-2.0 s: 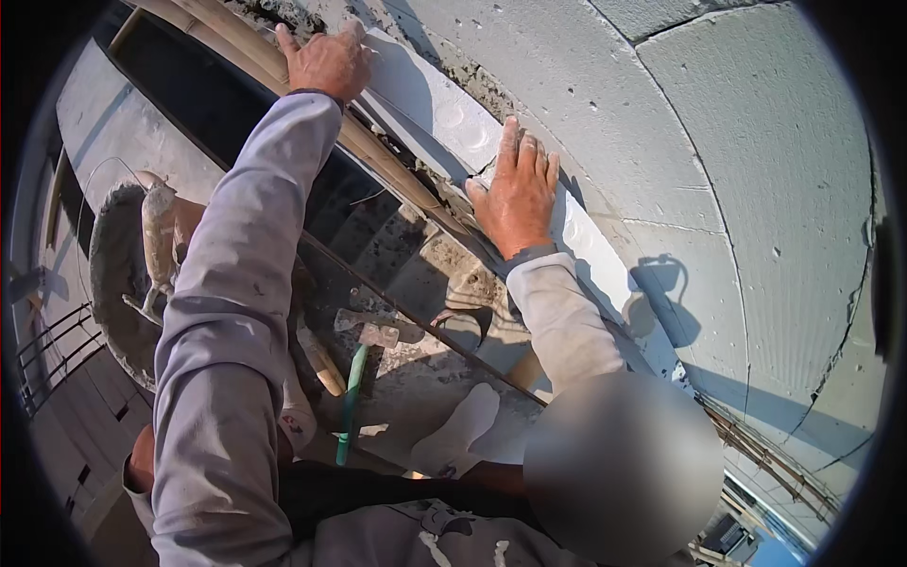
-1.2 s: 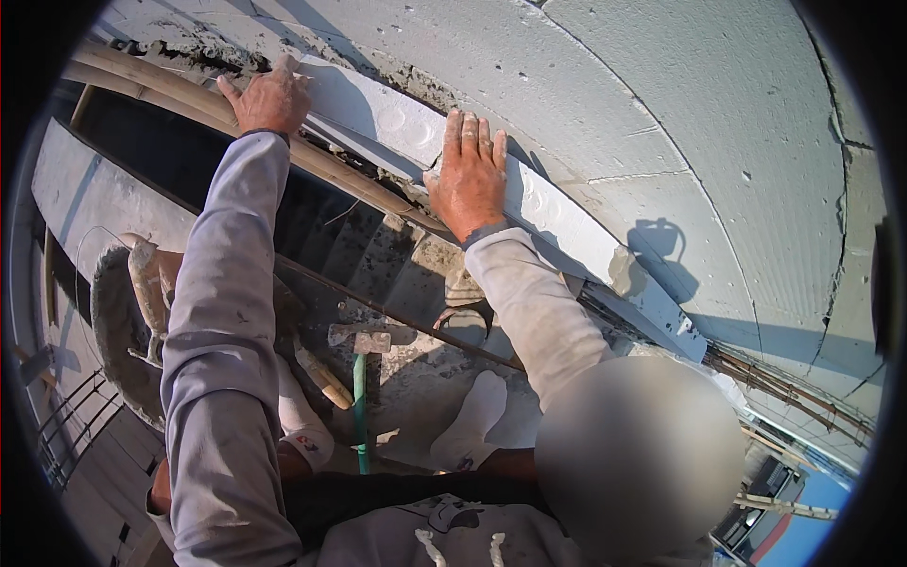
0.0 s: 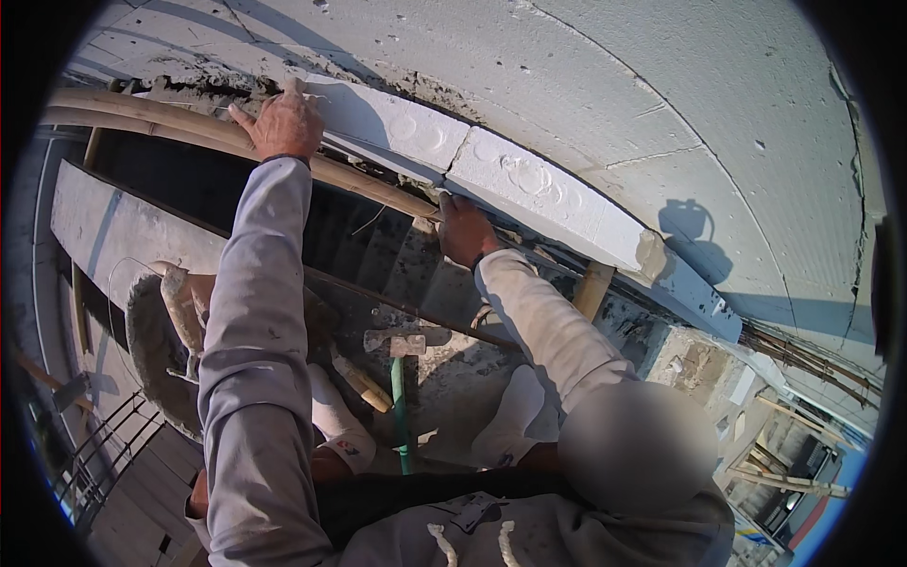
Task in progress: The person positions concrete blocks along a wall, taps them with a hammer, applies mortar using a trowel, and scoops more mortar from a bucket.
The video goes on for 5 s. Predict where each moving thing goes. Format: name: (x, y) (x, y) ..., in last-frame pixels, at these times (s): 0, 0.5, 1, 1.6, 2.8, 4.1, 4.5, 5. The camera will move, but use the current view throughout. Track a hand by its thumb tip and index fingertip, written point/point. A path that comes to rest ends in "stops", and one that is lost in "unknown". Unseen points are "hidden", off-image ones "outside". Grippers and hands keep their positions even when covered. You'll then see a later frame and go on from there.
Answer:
hammer with green handle: (398, 378) (398, 378) (398, 378) (398, 378) (405, 385) (611, 237) (623, 257) (599, 240)
left hand: (301, 102)/(296, 87) (308, 101)/(297, 88) (309, 98)/(299, 84) (472, 161)/(459, 119) (471, 172)/(473, 134) stops
right hand: (442, 226)/(444, 199) (441, 226)/(445, 190) (444, 214)/(447, 189) (443, 212)/(442, 189) (386, 384)/(383, 370) (594, 251)/(604, 236) (613, 226)/(604, 252) (584, 220)/(588, 241)

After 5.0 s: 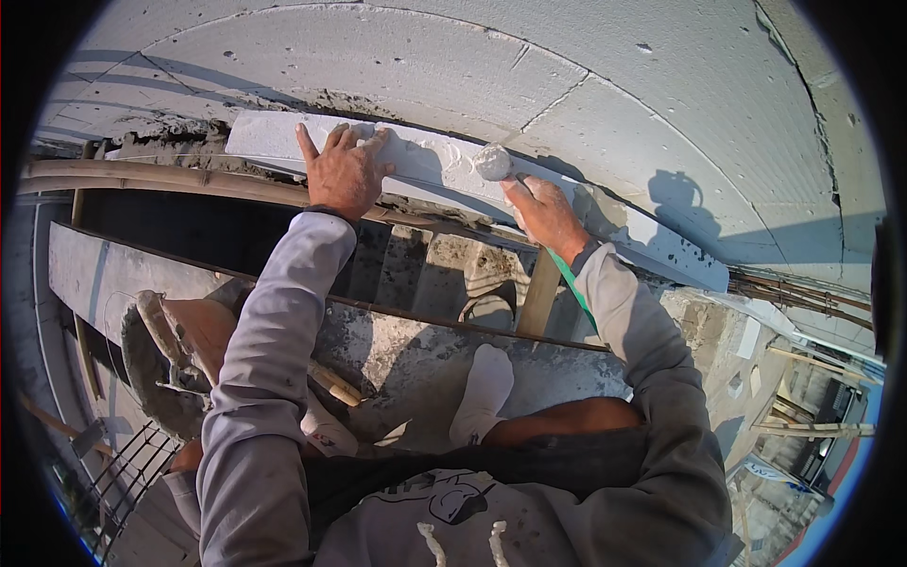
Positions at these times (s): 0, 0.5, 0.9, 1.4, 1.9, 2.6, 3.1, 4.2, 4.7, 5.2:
hammer with green handle: (526, 203) (524, 202) (523, 203) (480, 299) (475, 368) (466, 370) stops
left hand: (385, 165)/(382, 132) (384, 166)/(382, 132) (386, 166)/(385, 131) (386, 166)/(384, 132) (386, 165)/(384, 131) (388, 166)/(386, 130) (390, 165)/(388, 132) (394, 127)/(373, 132) (398, 134)/(372, 142) (399, 136)/(372, 145)
right hand: (502, 185)/(520, 207) (503, 181)/(516, 209) (505, 184)/(516, 203) (471, 307)/(487, 296) (470, 385)/(469, 367) (463, 380)/(460, 366) (469, 384)/(463, 367) (467, 356)/(465, 337) stops

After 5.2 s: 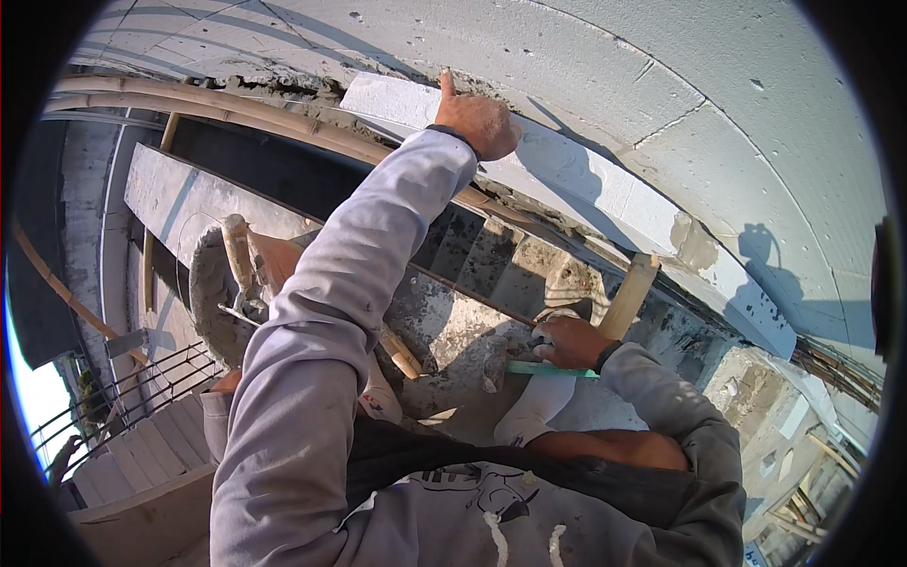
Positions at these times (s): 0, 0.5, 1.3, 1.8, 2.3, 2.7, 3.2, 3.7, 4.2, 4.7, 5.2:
left hand: (517, 126)/(488, 130) (515, 120)/(488, 124) (464, 78)/(450, 64) (340, 103)/(354, 113) (351, 93)/(360, 113) (369, 98)/(360, 117) stops
right hand: (539, 354)/(541, 337) (542, 311)/(542, 292) (496, 185)/(501, 146) stops

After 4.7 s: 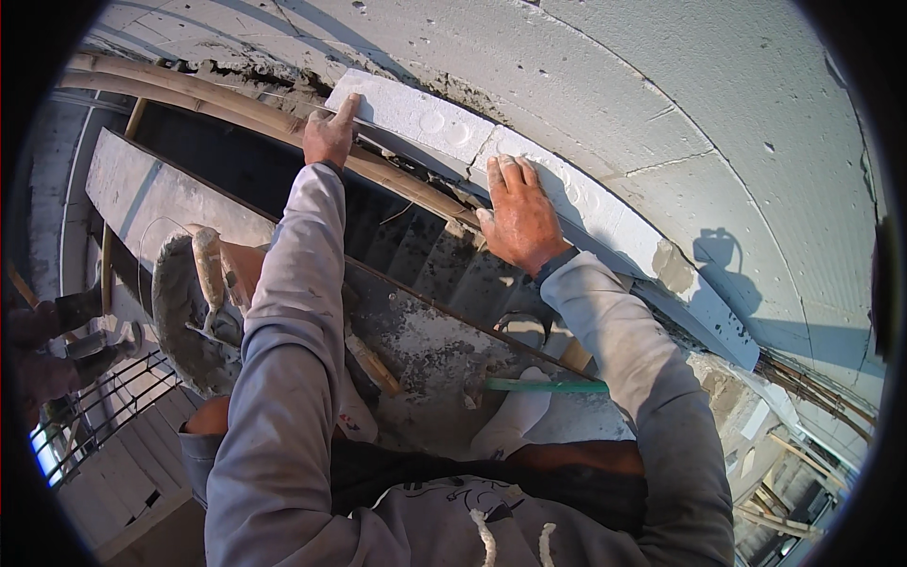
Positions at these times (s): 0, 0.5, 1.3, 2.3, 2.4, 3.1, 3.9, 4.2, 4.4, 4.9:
left hand: (354, 99)/(331, 117) (358, 99)/(336, 117) (339, 98)/(346, 117) (342, 104)/(342, 114) (342, 106)/(345, 115) (490, 201)/(482, 181) (480, 186)/(474, 176) (477, 185)/(473, 175) (483, 184)/(482, 175) (490, 196)/(468, 179)
right hand: (483, 210)/(496, 160) (488, 210)/(497, 159) (488, 213)/(498, 160) (492, 213)/(498, 161) (492, 212)/(498, 160) (498, 205)/(500, 159) (543, 371)/(550, 340) (533, 370)/(538, 342) (536, 372)/(541, 345) (536, 375)/(542, 349)

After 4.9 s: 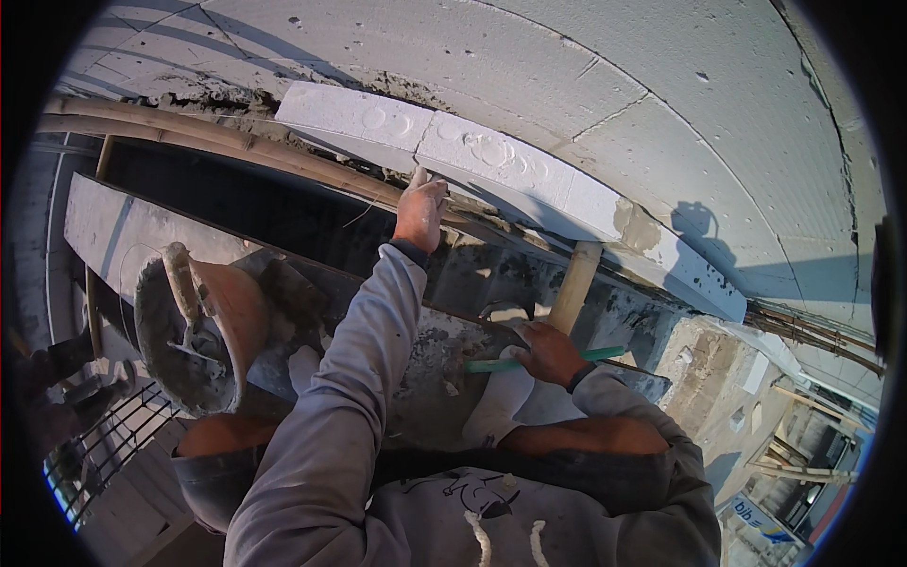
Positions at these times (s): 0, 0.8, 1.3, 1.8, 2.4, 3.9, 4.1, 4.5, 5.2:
pointed trowel with wooden handle: (312, 315) (312, 315) (312, 315) (312, 315) (311, 312) (482, 248) (481, 234) (501, 232) (478, 225)
left hand: (441, 182)/(420, 171) (438, 180)/(420, 171) (437, 183)/(420, 172) (457, 170)/(439, 163) (440, 179)/(433, 173) (415, 182)/(424, 173) stops
right hand: (515, 354)/(518, 328) (515, 351)/(518, 327) (515, 348)/(519, 325) (508, 346)/(505, 322) (353, 336)/(353, 312) (484, 282)/(488, 269) (480, 269)/(485, 257) (501, 264)/(503, 251) (475, 256)/(481, 247)

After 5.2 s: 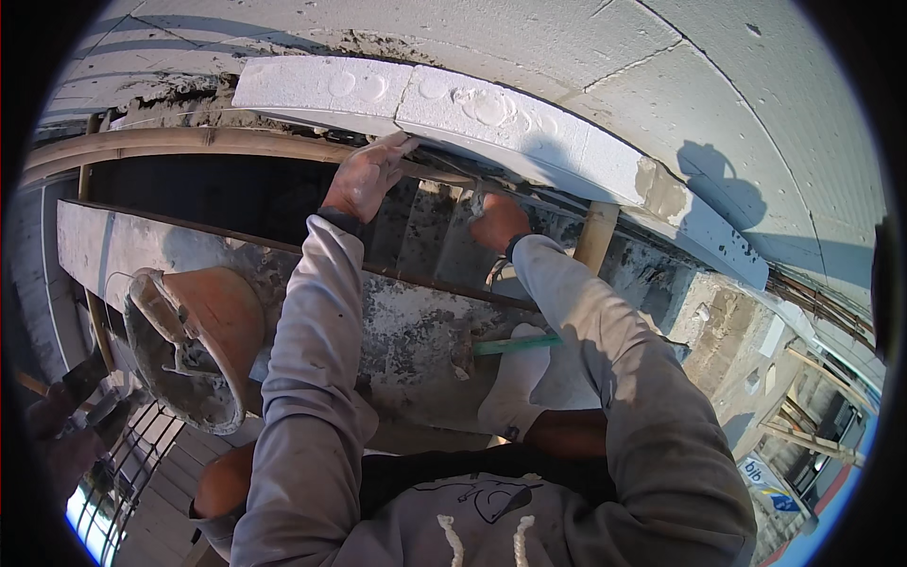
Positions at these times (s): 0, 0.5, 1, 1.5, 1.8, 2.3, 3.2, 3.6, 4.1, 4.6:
pointed trowel with wooden handle: (478, 191) (519, 203) (516, 192) (525, 211) (554, 244) (487, 213) (454, 184) (463, 188) (476, 187) (511, 196)
left hand: (396, 149)/(407, 136) (407, 138)/(414, 132) (396, 144)/(404, 132) (408, 142)/(410, 133) (408, 149)/(411, 137) (401, 156)/(403, 142) (417, 133)/(423, 140) (403, 111)/(414, 127) (406, 109)/(411, 126) (410, 105)/(411, 124)
right hand: (478, 223)/(484, 212) (520, 238)/(522, 226) (518, 228)/(523, 218) (545, 249)/(552, 226) (577, 271)/(578, 253) (503, 239)/(510, 229) (460, 208)/(462, 197) (475, 209)/(480, 201) (497, 218)/(503, 204) (529, 223)/(536, 215)

